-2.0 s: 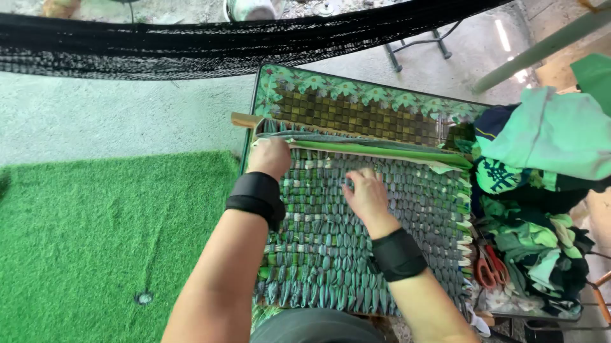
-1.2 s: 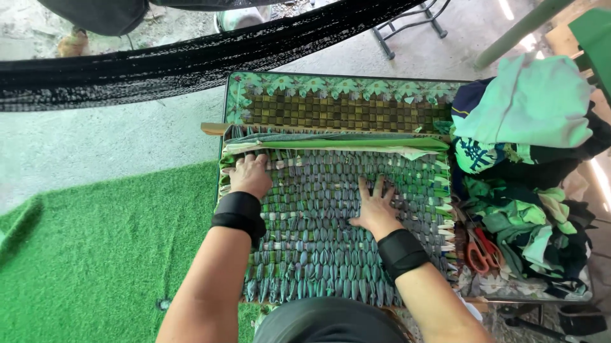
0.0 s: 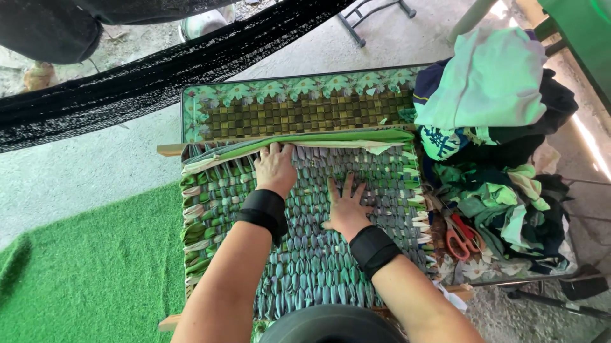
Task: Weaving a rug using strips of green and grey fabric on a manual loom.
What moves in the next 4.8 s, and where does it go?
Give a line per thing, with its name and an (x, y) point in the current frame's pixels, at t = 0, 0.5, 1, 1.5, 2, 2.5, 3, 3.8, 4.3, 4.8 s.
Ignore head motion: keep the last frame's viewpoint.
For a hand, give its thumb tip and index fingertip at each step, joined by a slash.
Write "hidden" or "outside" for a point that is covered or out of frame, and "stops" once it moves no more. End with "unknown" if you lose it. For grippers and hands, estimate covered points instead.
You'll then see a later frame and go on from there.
left hand: (290, 165)/(290, 145) (288, 181)/(291, 162) (290, 167)/(296, 145) (290, 171)/(297, 151) (331, 160)/(338, 151) (341, 159)/(342, 135) (334, 165)/(340, 142) (331, 166)/(337, 149) (210, 147)/(211, 145) (180, 151)/(183, 152)
right hand: (322, 228)/(330, 178) (325, 225)/(329, 179) (327, 153)/(329, 144) (329, 162)/(332, 152) (373, 146)/(368, 132) (368, 157)/(365, 147) (367, 158)/(364, 152) (375, 165)/(378, 152) (367, 160)/(374, 136) (349, 174)/(347, 154)

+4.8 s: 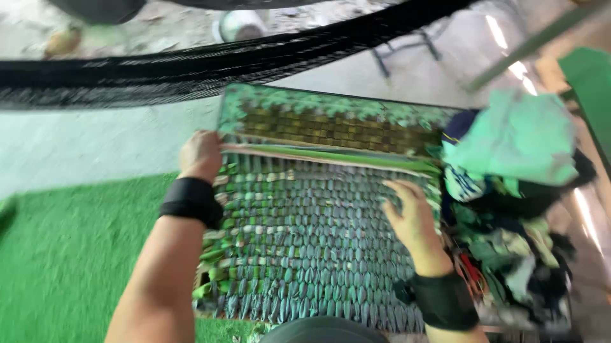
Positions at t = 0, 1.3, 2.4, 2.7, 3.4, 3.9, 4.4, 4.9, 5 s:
green and cream fabric strips: (325, 156) (552, 197) (475, 205) (444, 200) (409, 174) (428, 184) (343, 146) (294, 156) (306, 167)
left hand: (214, 143)/(216, 145) (442, 172)/(440, 170) (420, 171)/(419, 171) (421, 175)/(425, 171) (373, 153)/(374, 152) (422, 180)/(421, 180) (282, 122)/(279, 128) (206, 158)/(210, 159) (212, 164)/(217, 165)
right hand: (386, 202)/(388, 182) (605, 162)/outside (441, 176)/(442, 175) (434, 176)/(432, 174) (429, 177)/(433, 176) (434, 175)/(434, 178) (434, 174)/(436, 174) stops

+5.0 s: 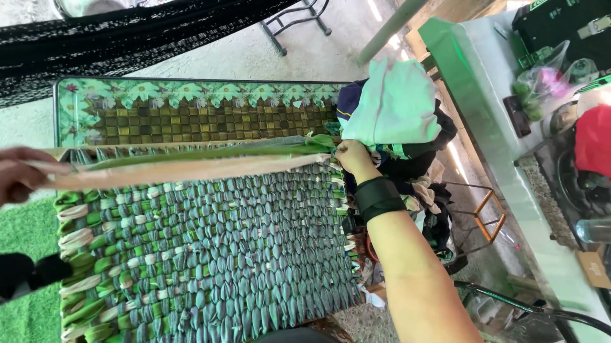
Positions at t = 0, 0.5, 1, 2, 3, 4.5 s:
green and cream fabric strips: (196, 165) (205, 184) (210, 184) (216, 199) (242, 177) (217, 190)
left hand: (52, 182)/(63, 181) (70, 215)/(77, 218) (75, 208)/(85, 207) (100, 244)/(90, 251) (197, 187)/(192, 187) (331, 158)/(324, 141)
right hand: (335, 154)/(338, 153) (331, 142)/(330, 136) (337, 141)/(337, 137) (347, 157)/(348, 154) (344, 146)/(345, 142) (342, 148)/(345, 145)

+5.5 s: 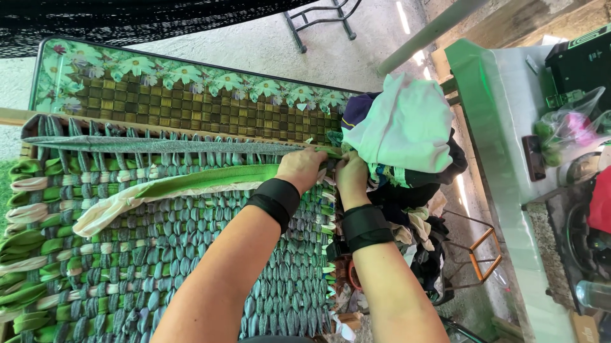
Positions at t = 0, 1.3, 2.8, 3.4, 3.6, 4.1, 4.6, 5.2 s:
green and cream fabric strips: (196, 182) (196, 182) (256, 168) (229, 175) (204, 188) (233, 190) stops
wooden loom with woven rug: (177, 243) (177, 243) (177, 243) (177, 243) (177, 243) (204, 227) (205, 215) (238, 236)
left hand: (324, 171)/(322, 160) (318, 168)/(318, 169) (217, 190)/(206, 180) (73, 200)/(77, 191) (71, 202)/(82, 201) (101, 181)/(72, 167) (118, 175)/(83, 158) (137, 159)/(129, 130)
right hand: (343, 160)/(344, 159) (340, 163)/(340, 160) (339, 167)/(348, 147) (335, 166)/(351, 140) (292, 200)/(295, 180) (249, 250)/(256, 220) (260, 250)/(268, 225) (334, 282)/(337, 263)

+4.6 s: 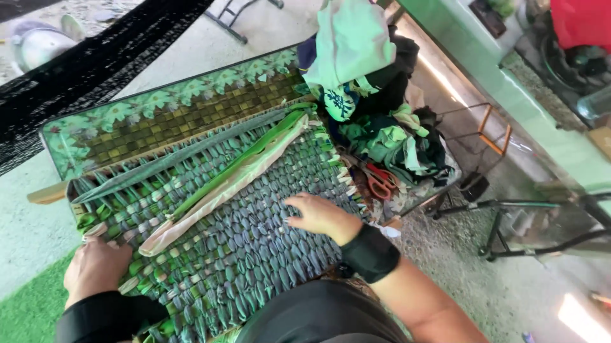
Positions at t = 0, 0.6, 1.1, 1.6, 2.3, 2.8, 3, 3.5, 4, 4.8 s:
green and cream fabric strips: (232, 181) (232, 181) (232, 181) (232, 181) (232, 181) (232, 181) (232, 181) (217, 154) (225, 176) (200, 157)
grey fabric strip: (186, 152) (186, 152) (208, 150) (221, 125) (220, 128) (208, 140) (208, 140) (208, 140) (208, 140) (201, 152)
wooden loom with woven rug: (229, 219) (263, 221) (249, 225) (248, 213) (244, 230) stops
left hand: (150, 225)/(119, 226) (155, 201)/(137, 184) (288, 121)/(288, 121) (304, 117)/(302, 103) (304, 99)/(301, 96) (141, 161)/(147, 166) (127, 246)/(121, 242) (23, 208)/(5, 195) (98, 248)/(104, 248) (71, 235)/(62, 235)
right hand: (287, 224)/(284, 203) (363, 220)/(358, 205) (355, 236)/(347, 219) (353, 235)/(346, 222) (391, 201)/(396, 188) (379, 209)/(383, 196) (379, 213)/(383, 197) (386, 217)/(391, 201) (379, 158)/(379, 154) (318, 105)/(320, 108)

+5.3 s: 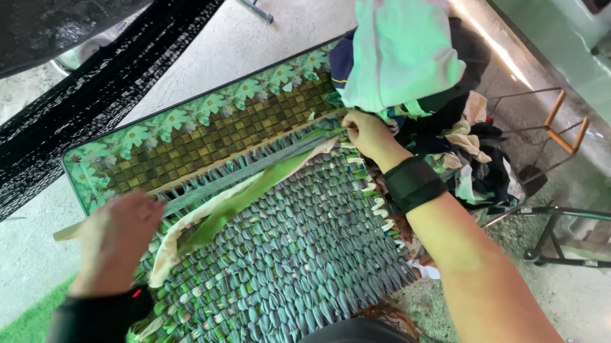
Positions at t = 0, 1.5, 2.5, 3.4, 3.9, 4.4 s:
orange-handled scissors: hidden (419, 214) (341, 158) (341, 171) (284, 205) (215, 234)
grey fabric strip: (234, 177) (211, 191) (203, 198) (139, 248) (185, 212) (177, 219)
left hand: (161, 204)/(148, 211) (310, 143)/(311, 140) (315, 136)/(315, 132) (215, 216)/(213, 217) (121, 234)/(122, 241) (120, 223)/(117, 224)
right hand: (348, 130)/(347, 123) (439, 234)/(423, 242) (346, 166)/(347, 186) (336, 185)/(341, 200) (272, 222)/(279, 230) (201, 253)/(212, 263)

